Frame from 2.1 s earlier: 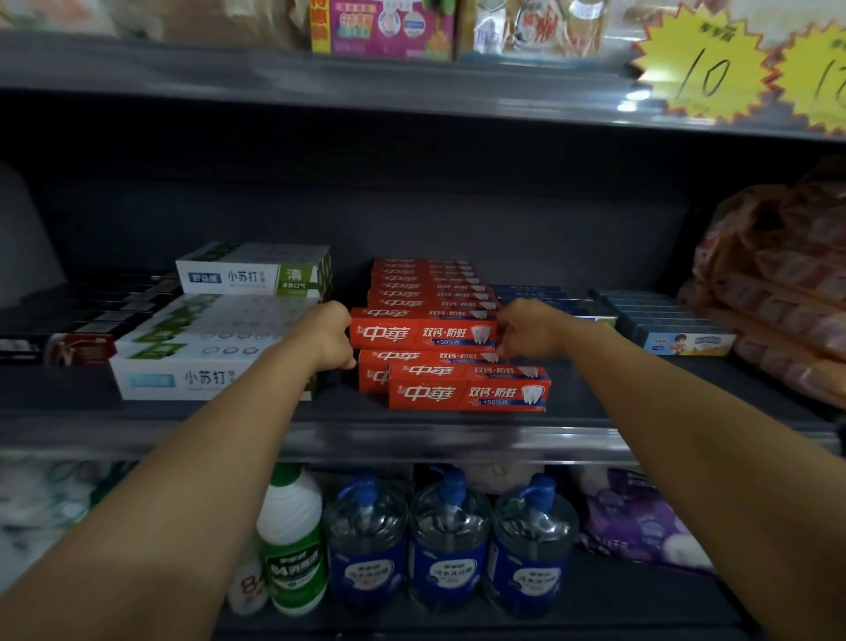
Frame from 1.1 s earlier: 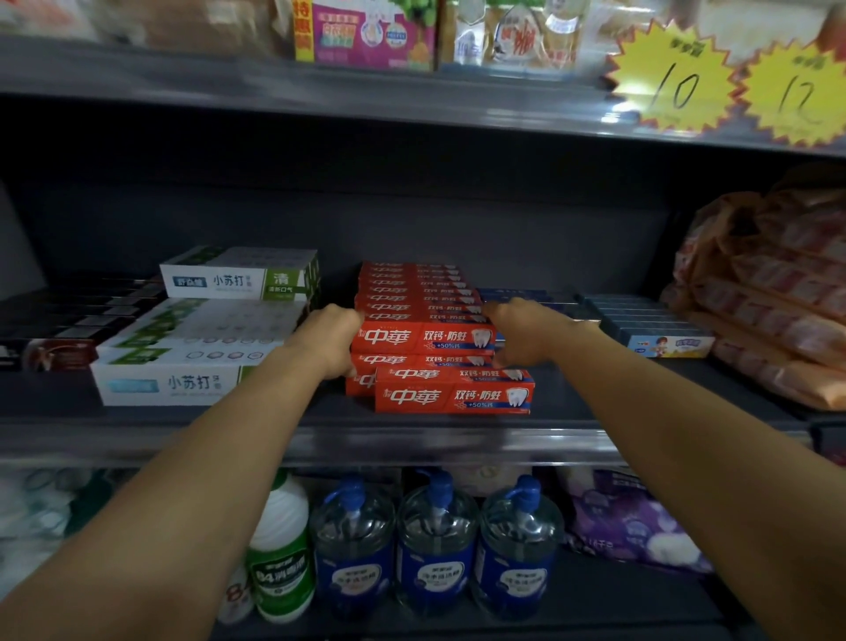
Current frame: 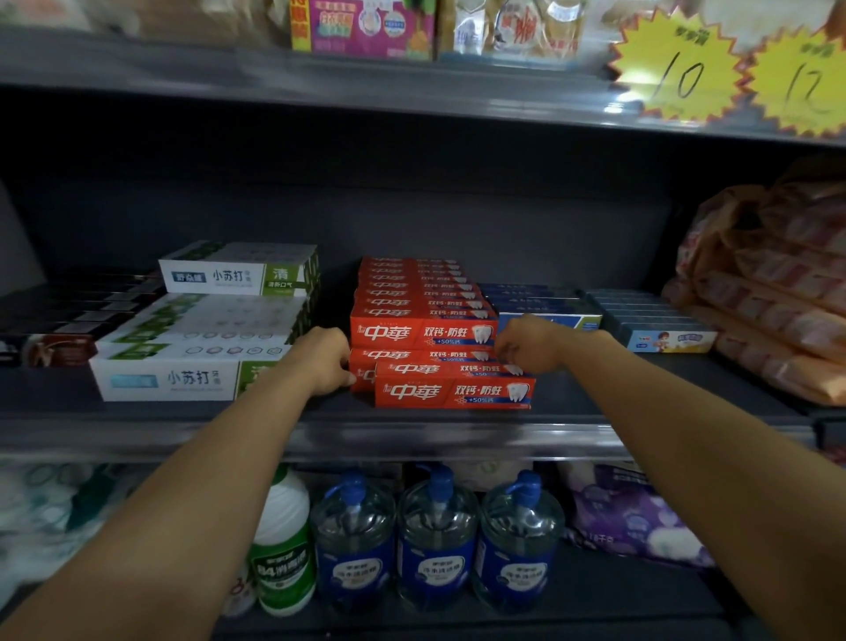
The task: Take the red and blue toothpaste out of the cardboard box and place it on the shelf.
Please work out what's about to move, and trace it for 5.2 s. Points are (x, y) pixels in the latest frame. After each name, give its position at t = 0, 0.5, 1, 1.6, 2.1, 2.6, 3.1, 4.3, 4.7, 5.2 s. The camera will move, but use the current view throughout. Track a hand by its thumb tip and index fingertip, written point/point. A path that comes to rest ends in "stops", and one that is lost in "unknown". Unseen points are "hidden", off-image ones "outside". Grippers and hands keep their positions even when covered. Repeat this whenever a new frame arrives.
red toothpaste box: (455, 393) (451, 393) (432, 393) (425, 391) (418, 393) (418, 393) (426, 393) stops
left hand: (354, 380)/(350, 379) (367, 385)/(363, 370) (366, 390)/(368, 372) (349, 390)/(360, 365) (341, 391)/(353, 369) (333, 404)/(354, 378) (345, 406)/(366, 378) (357, 403)/(365, 377) (357, 385)/(360, 369) (321, 459)/(337, 460)
right hand: (500, 356)/(490, 354) (523, 392)/(525, 368) (496, 387)/(495, 364) (496, 388)/(485, 361) (486, 392)/(478, 364) (491, 398)/(479, 357) (499, 398)/(489, 362) (491, 403)/(482, 372) (487, 394)/(488, 371) (451, 438)/(447, 449)

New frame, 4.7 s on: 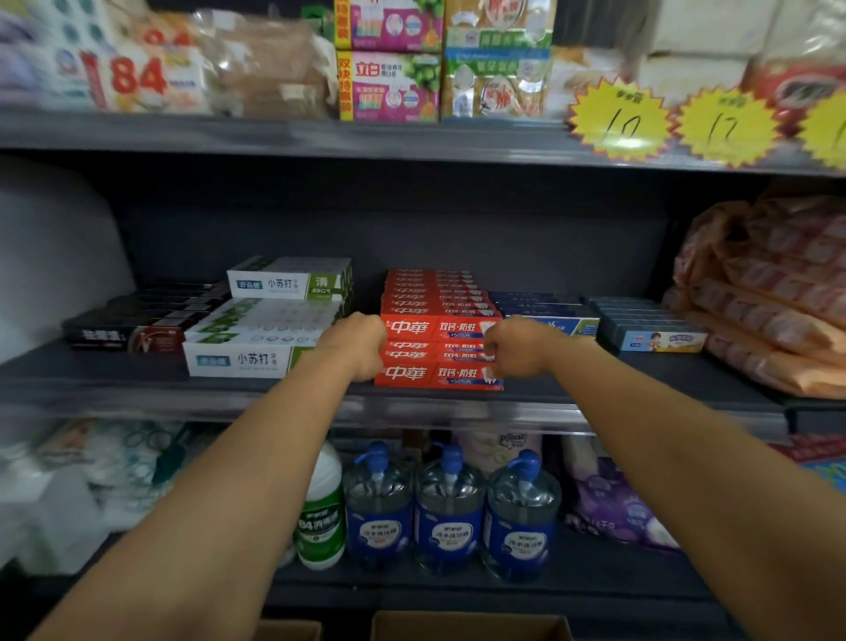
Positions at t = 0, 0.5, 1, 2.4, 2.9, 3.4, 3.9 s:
left hand: (382, 362)/(384, 351) (355, 407)/(366, 410) (230, 381)/(242, 387) (180, 354)/(176, 348) (182, 355)/(178, 346) (120, 362)/(140, 342) (26, 359)/(36, 348)
right hand: (487, 373)/(488, 357) (452, 399)/(449, 407) (338, 371)/(339, 377) (300, 358)/(307, 337) (300, 358)/(306, 337) (259, 351)/(265, 347) (156, 334)/(164, 324)

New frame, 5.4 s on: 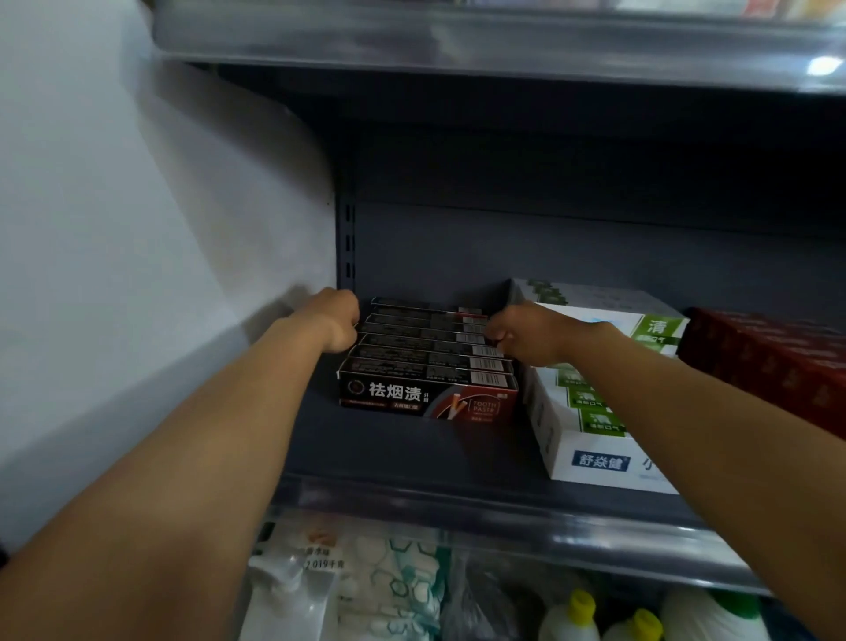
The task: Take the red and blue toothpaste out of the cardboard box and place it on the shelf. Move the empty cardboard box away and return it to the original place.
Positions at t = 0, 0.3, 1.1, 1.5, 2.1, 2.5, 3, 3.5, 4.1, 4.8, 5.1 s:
left hand: (343, 325)/(349, 331) (345, 331)/(352, 341) (351, 332)/(357, 346) (380, 342)/(378, 345) (363, 342)/(352, 356) (365, 364)/(356, 366) (350, 366)/(348, 364) (349, 372)/(358, 355) (372, 382)/(366, 385) outside outside
right hand: (505, 343)/(501, 345) (502, 340)/(483, 341) (501, 344)/(491, 347) (519, 355)/(495, 351) (514, 357)/(492, 345) (518, 388)/(497, 363) (508, 389)/(490, 366) (483, 392)/(479, 368) (487, 396)/(485, 374) outside outside

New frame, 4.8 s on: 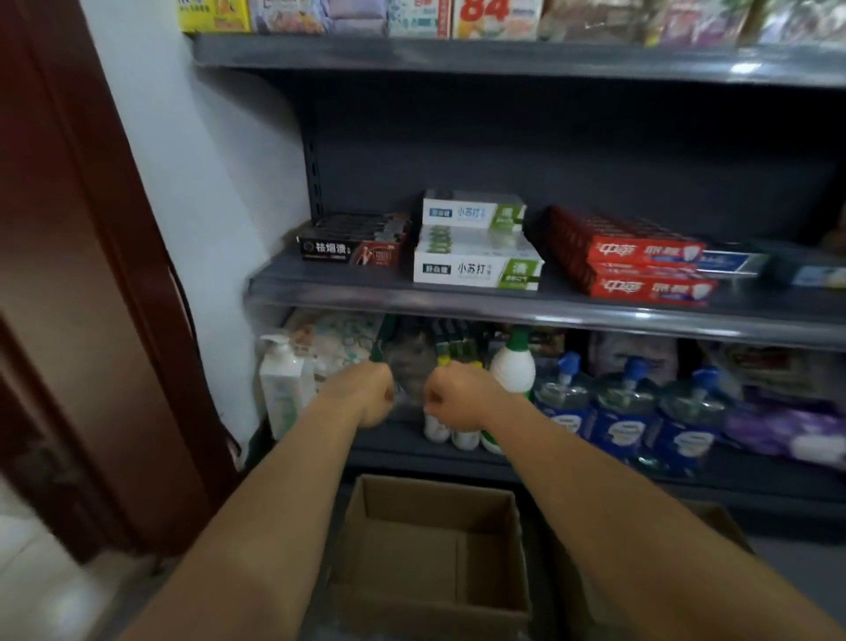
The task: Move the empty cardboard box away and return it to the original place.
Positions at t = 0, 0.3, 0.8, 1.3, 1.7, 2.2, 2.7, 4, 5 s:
open cardboard box with a torn edge: (434, 555) (434, 555) (434, 555) (434, 555) (434, 555) (436, 552) (470, 548) hidden hidden
left hand: (385, 402)/(383, 406) (408, 511)/(409, 512) (416, 541)/(419, 550) (384, 549)/(382, 566) (354, 519)/(343, 537) (353, 504)/(344, 537) (374, 470)/(359, 503) outside outside
right hand: (430, 405)/(437, 410) (470, 510)/(473, 517) (481, 538)/(479, 549) (500, 557)/(503, 582) (529, 535)/(539, 561) (520, 529)/(532, 571) (597, 535)/(599, 585) unknown

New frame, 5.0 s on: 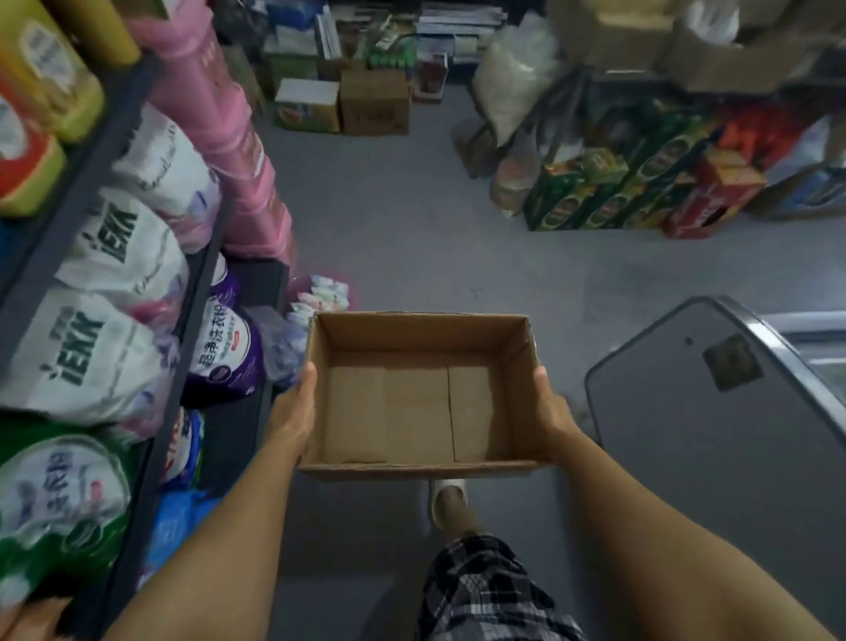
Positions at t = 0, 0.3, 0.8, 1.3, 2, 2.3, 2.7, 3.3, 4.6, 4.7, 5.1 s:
open cardboard box with a torn edge: (424, 394) (423, 228) (393, 78) (395, 9) (373, 5) (375, 32) (374, 50) (371, 48) hidden hidden hidden
left hand: (307, 361)/(305, 383) (328, 207)/(322, 242) (321, 43)/(322, 82) outside/(335, 14) outside/(330, 13) (339, 24)/(338, 39) (340, 41)/(339, 59) (345, 42)/(342, 51) (382, 40)/(385, 54) (380, 52)/(383, 65) (417, 113)/(419, 126)
right hand: (539, 365)/(532, 391) (511, 198)/(508, 233) (460, 65)/(461, 101) (447, 4)/(450, 29) outside/(415, 23) (409, 28)/(410, 46) (407, 47)/(409, 62) (400, 45)/(402, 53) (365, 56)/(363, 69) (357, 67)/(357, 81) (372, 125)/(371, 136)

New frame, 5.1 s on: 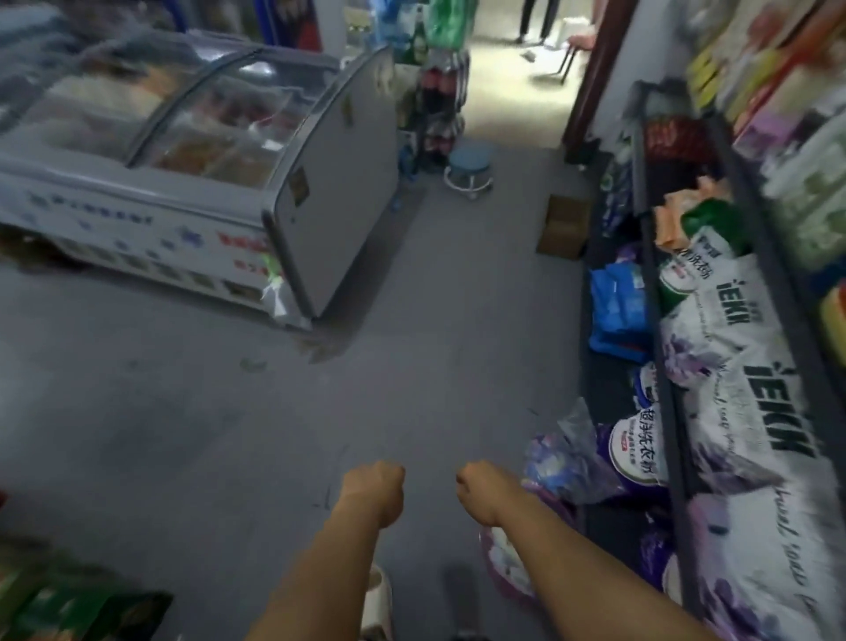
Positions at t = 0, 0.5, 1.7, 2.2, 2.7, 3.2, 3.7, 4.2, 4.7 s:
open cardboard box: (564, 226) (564, 226) (564, 226) (564, 226) (564, 226) (567, 227) (559, 187) (543, 126) (514, 123)
left hand: (391, 483)/(391, 478) (455, 282)/(453, 287) (555, 111)/(554, 120) (573, 144)/(571, 150) (578, 191)/(576, 193) (579, 199)/(573, 207) (584, 158)/(580, 166) (590, 100)/(585, 116) (572, 103)/(570, 124)
right hand: (469, 484)/(470, 490) (496, 302)/(496, 310) (567, 125)/(566, 130) (580, 153)/(575, 160) (577, 219)/(572, 228) (574, 236)/(568, 247) (558, 196)/(549, 207) (522, 118)/(514, 134) (474, 100)/(475, 120)

